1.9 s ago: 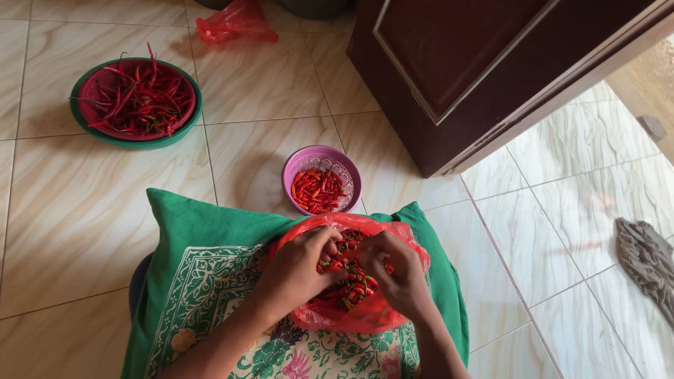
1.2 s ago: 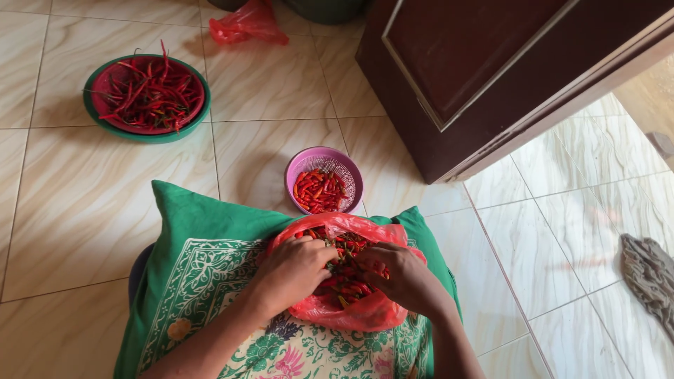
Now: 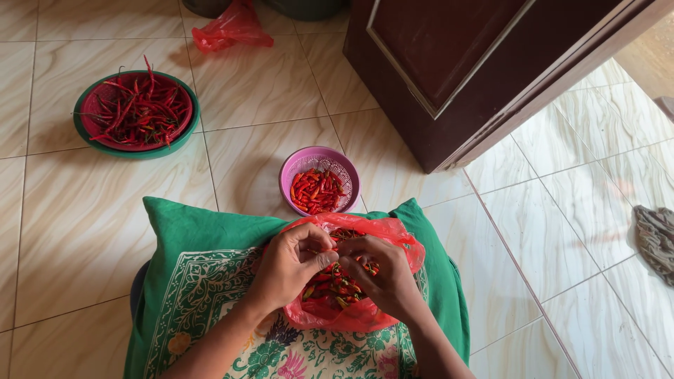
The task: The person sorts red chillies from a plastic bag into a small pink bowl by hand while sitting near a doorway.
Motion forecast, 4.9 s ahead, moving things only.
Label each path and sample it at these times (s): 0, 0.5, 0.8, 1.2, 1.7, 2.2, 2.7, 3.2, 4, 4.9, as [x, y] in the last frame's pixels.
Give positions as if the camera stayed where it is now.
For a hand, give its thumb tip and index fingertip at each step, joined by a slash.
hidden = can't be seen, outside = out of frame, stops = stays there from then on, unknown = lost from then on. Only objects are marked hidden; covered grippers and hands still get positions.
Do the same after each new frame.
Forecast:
small red chilli: [336, 247] [342, 258] [369, 273] [373, 265] [378, 255] hidden hidden hidden hidden hidden
left hand: [337, 256]/[331, 249] [338, 262]/[333, 257] [336, 257]/[328, 250] [335, 259]/[334, 237] [337, 270]/[336, 255] [335, 261]/[334, 243] [343, 268]/[341, 256] [338, 270]/[340, 260] [347, 300]/[348, 266] [348, 266]/[343, 253]
right hand: [342, 262]/[341, 250] [358, 254]/[351, 257] [358, 278]/[358, 269] [351, 244]/[349, 241] [351, 256]/[348, 242] [342, 260]/[347, 252] [347, 258]/[346, 254] [360, 254]/[356, 253] [360, 219]/[364, 198] [342, 278]/[345, 261]

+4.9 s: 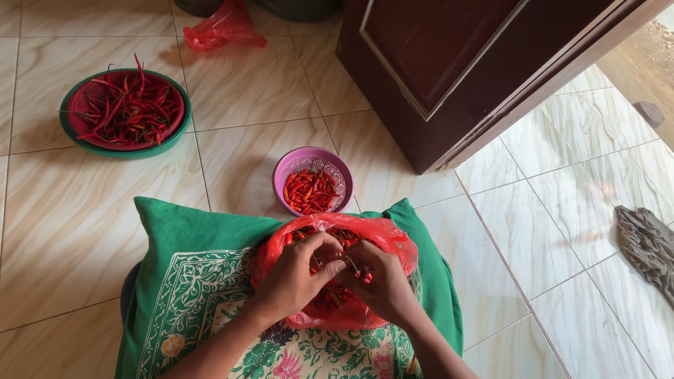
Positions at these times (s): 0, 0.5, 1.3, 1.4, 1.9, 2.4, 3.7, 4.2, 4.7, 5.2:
small orange-red chilli: hidden [345, 256] [341, 253] [343, 257] [336, 183] hidden hidden hidden hidden hidden
left hand: [344, 265]/[339, 252] [345, 266]/[343, 256] [340, 264]/[338, 253] [341, 267]/[337, 254] [340, 292]/[340, 262] [323, 283]/[330, 272] [340, 270]/[340, 256] [340, 268]/[341, 245] [321, 288]/[327, 252] [311, 281]/[304, 252]
right hand: [338, 277]/[341, 261] [354, 264]/[352, 258] [362, 281]/[362, 276] [359, 275]/[356, 261] [350, 203]/[358, 177] [355, 278]/[353, 267] [351, 263]/[346, 257] [362, 267]/[353, 251] [360, 215]/[362, 195] [364, 292]/[356, 257]

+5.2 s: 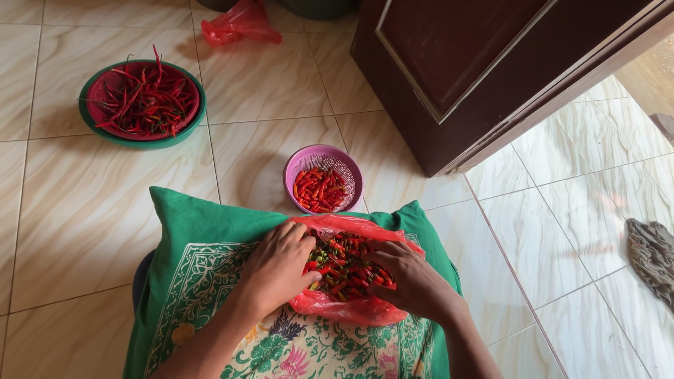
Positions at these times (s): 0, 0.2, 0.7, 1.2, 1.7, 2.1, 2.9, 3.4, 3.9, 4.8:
small red chilli: hidden hidden hidden hidden [317, 243] [328, 247] [331, 242] hidden hidden hidden
left hand: [318, 277]/[311, 247] [292, 249]/[298, 242] [290, 249]/[299, 236] [292, 264]/[303, 243] [327, 252]/[314, 228] [331, 255]/[323, 243] [328, 248]/[328, 240] [328, 250]/[320, 232] [315, 263]/[308, 256] [335, 250]/[334, 244]
right hand: [370, 291]/[363, 255] [366, 289]/[361, 256] [313, 278]/[302, 255] [320, 277]/[318, 263] [330, 254]/[328, 240] [336, 251]/[334, 244] [360, 249]/[357, 254] [339, 233]/[336, 231] [329, 259]/[320, 238] [349, 244]/[347, 242]

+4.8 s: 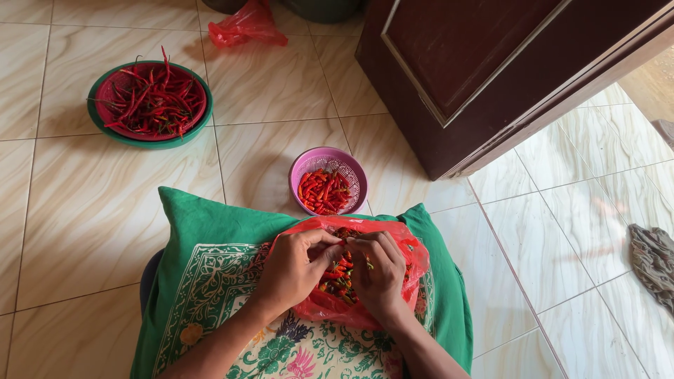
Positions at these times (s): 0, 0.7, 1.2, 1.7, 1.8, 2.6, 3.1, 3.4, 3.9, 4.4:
left hand: [341, 249]/[340, 244] [344, 266]/[346, 252] [310, 274]/[311, 253] [291, 265]/[296, 255] [293, 266]/[300, 257] [329, 264]/[326, 253] [340, 272]/[341, 262] [342, 266]/[340, 257] [338, 265]/[328, 231] [305, 265]/[310, 261]
right hand: [355, 244]/[353, 242] [356, 284]/[354, 269] [365, 211]/[364, 191] [323, 257]/[315, 244] [325, 261]/[315, 246] [340, 261]/[337, 246] [351, 261]/[350, 263] [356, 269]/[353, 260] [356, 221]/[355, 216] [331, 285]/[322, 264]

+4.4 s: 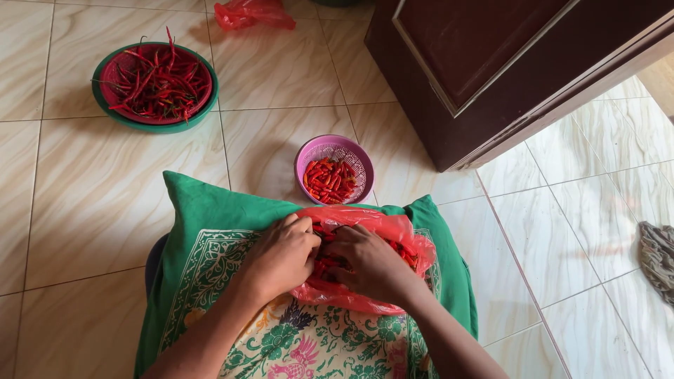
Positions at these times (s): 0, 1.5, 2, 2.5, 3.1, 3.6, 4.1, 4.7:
left hand: [308, 256]/[312, 252] [346, 257]/[346, 243] [338, 254]/[338, 220] [299, 248]/[306, 232] [334, 248]/[324, 222] [344, 245]/[328, 221] [345, 249]/[342, 235] [340, 235]/[336, 227]
right hand: [333, 277]/[325, 255] [361, 268]/[360, 258] [360, 225]/[357, 224] [330, 253]/[321, 229] [349, 251]/[339, 224] [352, 244]/[343, 237] [346, 243]/[345, 237] [348, 273]/[348, 262]

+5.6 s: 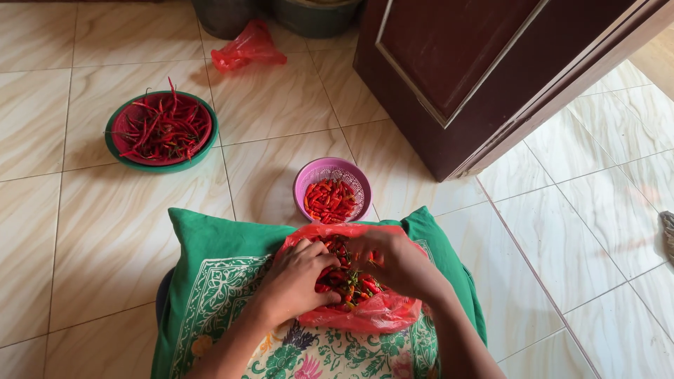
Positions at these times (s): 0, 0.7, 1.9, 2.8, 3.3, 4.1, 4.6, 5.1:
small red chilli: hidden [345, 261] [350, 274] [390, 253] hidden hidden hidden hidden
left hand: [336, 302]/[337, 262] [343, 265]/[339, 257] [345, 283]/[344, 270] [358, 284]/[349, 267] [352, 306]/[346, 238] [334, 342]/[342, 273] [325, 268]/[322, 245] [335, 275]/[327, 245]
right hand: [355, 267]/[353, 258] [350, 281]/[349, 265] [366, 262]/[361, 265] [373, 261]/[369, 252] [373, 289]/[374, 238] [370, 314]/[363, 273] [355, 271]/[350, 251] [359, 295]/[348, 276]

